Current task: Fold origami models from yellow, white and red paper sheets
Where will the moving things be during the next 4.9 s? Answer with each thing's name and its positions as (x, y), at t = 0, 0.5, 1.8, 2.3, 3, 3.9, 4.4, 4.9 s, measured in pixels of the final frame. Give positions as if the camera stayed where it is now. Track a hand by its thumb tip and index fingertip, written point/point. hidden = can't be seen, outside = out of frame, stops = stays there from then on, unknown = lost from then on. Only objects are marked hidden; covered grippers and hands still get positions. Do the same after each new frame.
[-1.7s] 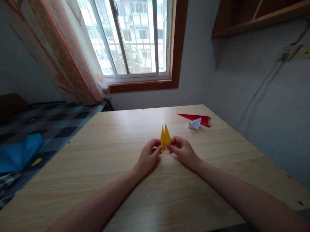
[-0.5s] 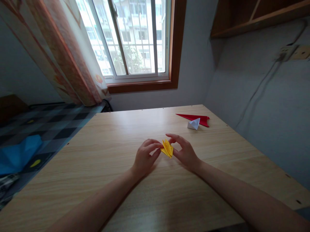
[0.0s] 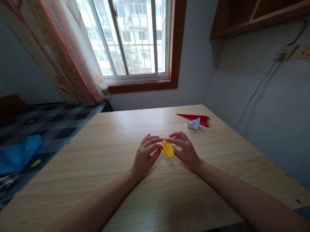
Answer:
yellow origami crane: (168, 149) (167, 149) (164, 140) (165, 140) (164, 140) (164, 145) stops
left hand: (161, 149)/(165, 149) (161, 149)/(164, 147) (166, 149)/(166, 145) (168, 149)/(166, 146) (166, 148)/(166, 145) (164, 147)/(165, 142) (162, 142)/(164, 143) (164, 145)/(164, 142)
right hand: (170, 146)/(164, 140) (170, 145)/(168, 144) (168, 145)/(167, 136) (168, 145)/(165, 140) (166, 148)/(164, 143) (169, 147)/(164, 146) stops

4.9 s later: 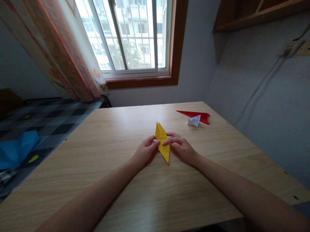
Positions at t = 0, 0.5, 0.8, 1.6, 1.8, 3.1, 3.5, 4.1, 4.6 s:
left hand: (163, 142)/(164, 139) (164, 144)/(165, 142) (165, 143)/(166, 142) (163, 141)/(164, 142) (162, 141)/(155, 136) (166, 144)/(166, 144) (167, 146)/(168, 145) (167, 147)/(168, 145) (166, 146)/(168, 143)
right hand: (170, 144)/(163, 145) (165, 141)/(165, 145) (164, 142)/(166, 146) (164, 145)/(166, 144) (166, 141)/(169, 141) (168, 141)/(168, 133) (169, 140)/(168, 133) (168, 143)/(167, 138) (167, 142)/(166, 140)

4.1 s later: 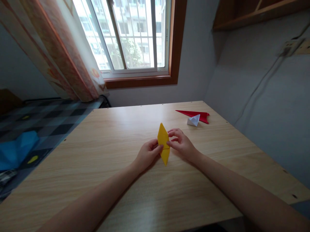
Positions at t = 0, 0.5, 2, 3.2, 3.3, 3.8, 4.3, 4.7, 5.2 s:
left hand: (166, 146)/(168, 145) (166, 145)/(168, 143) (164, 144)/(167, 142) (165, 144)/(163, 145) (165, 143)/(162, 145) (167, 146)/(167, 144) (164, 142)/(162, 144) (165, 142)/(163, 147) (163, 142)/(161, 147)
right hand: (167, 143)/(167, 137) (167, 142)/(165, 140) (171, 140)/(168, 140) (166, 139)/(167, 144) (166, 138)/(166, 144) (164, 145)/(163, 146) (166, 138)/(167, 143) stops

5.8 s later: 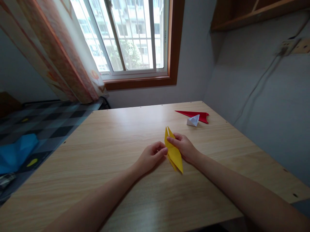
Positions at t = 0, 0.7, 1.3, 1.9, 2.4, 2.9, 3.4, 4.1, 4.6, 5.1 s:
yellow origami crane: (172, 149) (175, 156) stops
left hand: (169, 150)/(167, 153) (161, 143)/(160, 138) (162, 144)/(160, 140) (162, 145)/(159, 143) (162, 146)/(162, 144) (162, 145)/(162, 143) (163, 145)/(161, 144) (162, 144)/(161, 144) (164, 145)/(162, 146) (161, 141)/(160, 147)
right hand: (167, 139)/(168, 142) (165, 147)/(165, 151) (165, 148)/(164, 151) (164, 150)/(165, 152) (164, 148)/(166, 152) (165, 147)/(166, 151) (164, 147)/(166, 152) (165, 144)/(165, 148) stops

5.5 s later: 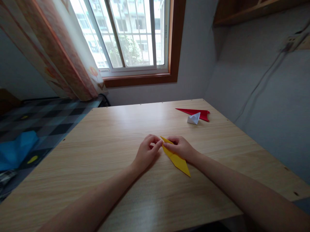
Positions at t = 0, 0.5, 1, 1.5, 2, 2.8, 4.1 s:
yellow origami crane: (174, 157) (173, 156) (174, 155) (173, 153) (172, 152) (168, 149) (163, 142)
left hand: (162, 141)/(162, 145) (161, 140)/(161, 145) (163, 141)/(161, 145) (157, 136)/(159, 144) (160, 139)/(159, 145) stops
right hand: (162, 144)/(165, 149) (163, 145)/(164, 149) (163, 145)/(165, 149) (163, 143)/(163, 145) (164, 142)/(163, 144) stops

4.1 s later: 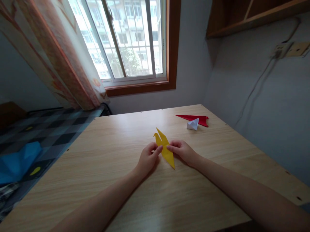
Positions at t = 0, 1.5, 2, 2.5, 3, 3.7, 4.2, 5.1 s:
yellow origami crane: (164, 148) (162, 145) (162, 142) (162, 143) (161, 147) (166, 149) (167, 151) (167, 146)
right hand: (166, 147)/(168, 151) (165, 149)/(162, 150) (165, 149)/(163, 149) (165, 151)/(162, 151) (170, 148)/(163, 145) (176, 134)/(172, 131) (167, 147)/(168, 151) (173, 137)/(173, 143)

